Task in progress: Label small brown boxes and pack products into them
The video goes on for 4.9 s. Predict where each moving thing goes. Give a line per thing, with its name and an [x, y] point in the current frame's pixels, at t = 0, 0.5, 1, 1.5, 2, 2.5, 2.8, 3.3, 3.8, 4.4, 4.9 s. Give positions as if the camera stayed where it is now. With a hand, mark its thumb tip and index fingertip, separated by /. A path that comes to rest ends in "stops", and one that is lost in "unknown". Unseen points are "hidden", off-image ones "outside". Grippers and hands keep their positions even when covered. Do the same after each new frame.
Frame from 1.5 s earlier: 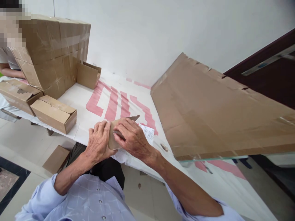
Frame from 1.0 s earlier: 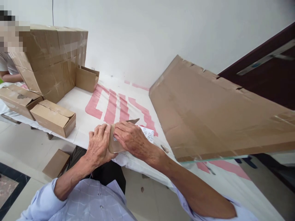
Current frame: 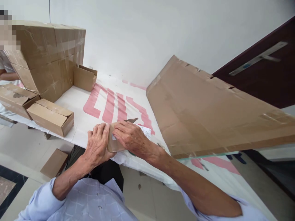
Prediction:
small brown cardboard box: [116, 136] [116, 137] [116, 137] [116, 137] [116, 136] [115, 135] [115, 135] [116, 135] [115, 132] [120, 135] [118, 128]
left hand: [112, 149]/[110, 126] [113, 149]/[111, 126] [113, 149]/[112, 126] [113, 149]/[110, 126] [113, 148]/[110, 126] [111, 149]/[109, 125] [110, 149]/[109, 124] [113, 147]/[111, 125] [109, 147]/[107, 122] [98, 132]/[97, 128] [97, 126]/[97, 121]
right hand: [115, 132]/[115, 137] [121, 131]/[114, 135] [119, 131]/[115, 137] [115, 133]/[116, 137] [116, 133]/[115, 137] [116, 132]/[114, 135] [116, 131]/[114, 134] [115, 130]/[113, 135] [140, 131]/[143, 135] [154, 168]/[148, 179] [176, 171]/[167, 168]

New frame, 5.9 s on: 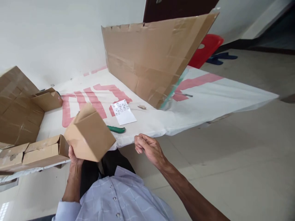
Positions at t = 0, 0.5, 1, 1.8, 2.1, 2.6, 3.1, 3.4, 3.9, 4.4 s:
small brown cardboard box: [89, 134] [92, 140] [91, 146] [83, 135] [72, 142] stops
red snack packet: hidden [90, 136] [87, 146] [79, 116] [70, 116] [55, 134] [62, 126] [53, 110] [47, 96] [65, 112]
left hand: [71, 145]/[76, 140] [86, 158]/[76, 138] [87, 158]/[77, 138] [83, 151]/[71, 138] [65, 140]/[55, 130] [51, 140]/[53, 127] [54, 131]/[56, 131] [44, 125]/[46, 121] [37, 104]/[38, 106] [55, 114]/[58, 115]
right hand: [137, 136]/[141, 147] [107, 141]/[105, 141] [101, 145]/[101, 148] [85, 115]/[90, 115] [75, 113]/[79, 114] [63, 123]/[66, 125] [67, 124]/[69, 121] [65, 112]/[65, 104] [55, 91]/[60, 91] [69, 107]/[72, 107]

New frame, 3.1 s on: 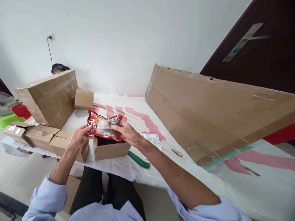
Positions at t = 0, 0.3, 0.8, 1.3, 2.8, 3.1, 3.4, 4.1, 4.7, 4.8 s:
small brown cardboard box: [111, 146] [111, 146] [111, 146] [111, 146] [99, 124] [92, 116] [90, 111] stops
small brown cardboard box: [65, 145] [65, 145] [65, 145] [65, 145] [65, 145] [65, 145] [65, 145] [97, 145] [99, 148] [99, 148]
red snack packet: [105, 126] [107, 110] [102, 96] [101, 114] [84, 114] hidden hidden hidden [77, 112] [77, 112]
green utility knife: [138, 160] [138, 160] [138, 160] [138, 160] [138, 160] [138, 160] [138, 160] [140, 161] [120, 143] [112, 143]
left hand: [93, 126]/[92, 127] [95, 118]/[94, 115] [93, 99]/[91, 101] [91, 112]/[92, 113] [86, 116]/[87, 113] unknown
right hand: [110, 126]/[108, 125] [118, 116]/[116, 110] [113, 96]/[112, 96] [106, 112]/[108, 113] [106, 116]/[106, 117] [98, 109]/[98, 109] [96, 103]/[97, 104] [143, 166]/[145, 165] [120, 144]/[122, 146] [111, 143]/[114, 148]

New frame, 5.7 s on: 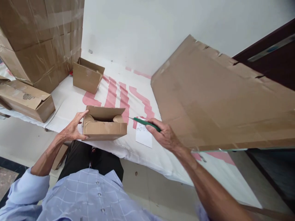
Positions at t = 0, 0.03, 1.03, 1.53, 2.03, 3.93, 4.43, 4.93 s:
small brown cardboard box: [105, 125] [105, 124] [100, 129] [100, 128] [99, 128] stops
pink and white wipes pack: hidden hidden [98, 131] [96, 131] [95, 132] [112, 75] [101, 90] [107, 74]
green utility knife: [147, 124] [146, 125] [143, 139] [140, 150] stops
left hand: [87, 137]/[89, 111] [87, 137]/[89, 110] [86, 142]/[85, 111] [85, 143]/[84, 111] [83, 143]/[86, 113] [95, 56]/[101, 69] [91, 78]/[94, 89] [98, 55]/[98, 71]
right hand: [144, 127]/[142, 127] [145, 128]/[143, 128] [106, 136]/[108, 138] [98, 137]/[97, 130] [102, 136]/[95, 129] [132, 71]/[118, 73] [113, 82]/[107, 91] [128, 58]/[114, 73]

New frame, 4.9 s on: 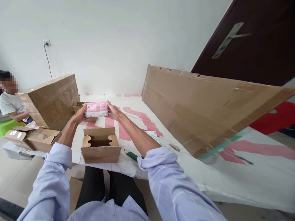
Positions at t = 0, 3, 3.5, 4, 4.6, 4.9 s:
small brown cardboard box: [44, 139] [51, 138] [80, 143] [100, 148] stops
green utility knife: [132, 155] [144, 157] [187, 165] [150, 155] [95, 140] [92, 141]
left hand: [87, 102]/[92, 109] [55, 146]/[58, 131] [88, 148]/[88, 133] [90, 154]/[86, 137] [93, 157]/[84, 147] [93, 157]/[85, 147]
right hand: [103, 99]/[101, 107] [150, 164]/[149, 161] [188, 171]/[193, 172] unknown

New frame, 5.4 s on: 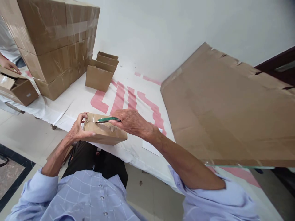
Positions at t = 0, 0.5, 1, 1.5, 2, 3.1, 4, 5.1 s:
green utility knife: [108, 120] [144, 123] [146, 154] [154, 159] [154, 159] [154, 159] [154, 159] hidden
left hand: [95, 134]/[87, 120] [95, 133]/[86, 120] [92, 130]/[92, 117] [94, 134]/[93, 111] [95, 137]/[94, 113] [95, 135]/[94, 113] [95, 125]/[95, 118] [97, 122]/[95, 115]
right hand: [109, 119]/[115, 123] [144, 124]/[148, 128] [145, 155]/[146, 154] [112, 129]/[110, 126] [104, 124]/[101, 126] [107, 121]/[107, 127] [119, 124]/[117, 126] [130, 95]/[133, 99]

